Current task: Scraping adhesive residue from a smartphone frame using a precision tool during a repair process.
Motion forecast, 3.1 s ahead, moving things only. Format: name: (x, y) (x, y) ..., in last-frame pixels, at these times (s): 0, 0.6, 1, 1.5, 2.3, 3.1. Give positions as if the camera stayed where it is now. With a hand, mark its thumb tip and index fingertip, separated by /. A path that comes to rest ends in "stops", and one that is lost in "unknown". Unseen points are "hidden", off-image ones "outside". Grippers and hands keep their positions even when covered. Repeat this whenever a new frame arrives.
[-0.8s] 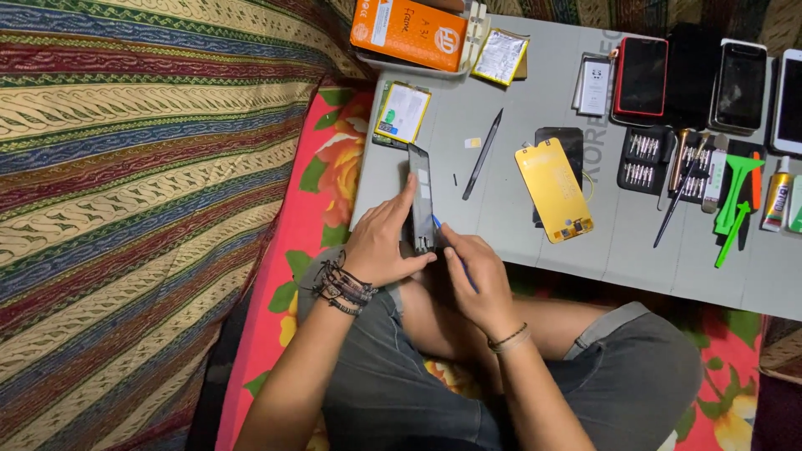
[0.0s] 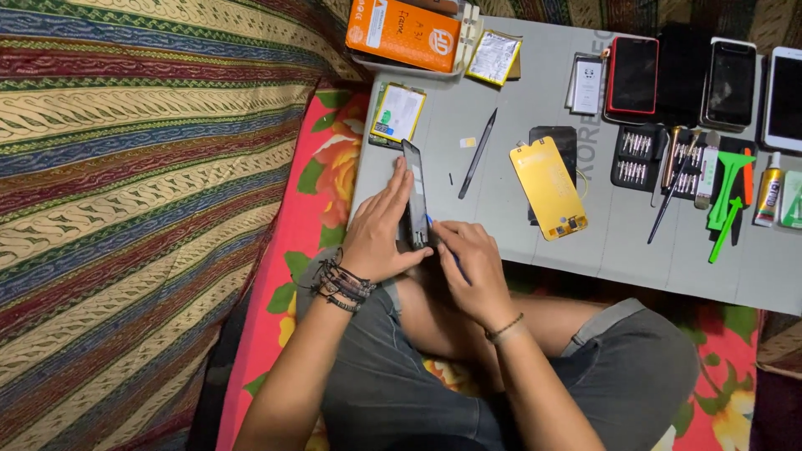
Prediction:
smartphone frame: (416, 194) (416, 194) (417, 195) (414, 195) (416, 195) (434, 195)
blue precision scraping tool: (450, 251) (442, 243) (444, 244) (438, 233) (449, 245) (476, 240)
left hand: (429, 249)/(412, 169) (427, 249)/(410, 170) (429, 251)/(411, 171) (429, 251)/(410, 170) (430, 250)/(409, 169) (428, 249)/(422, 185)
right hand: (442, 247)/(433, 223) (437, 255)/(429, 229) (439, 252)/(432, 226) (444, 251)/(434, 221) (442, 249)/(438, 220) (467, 235)/(461, 219)

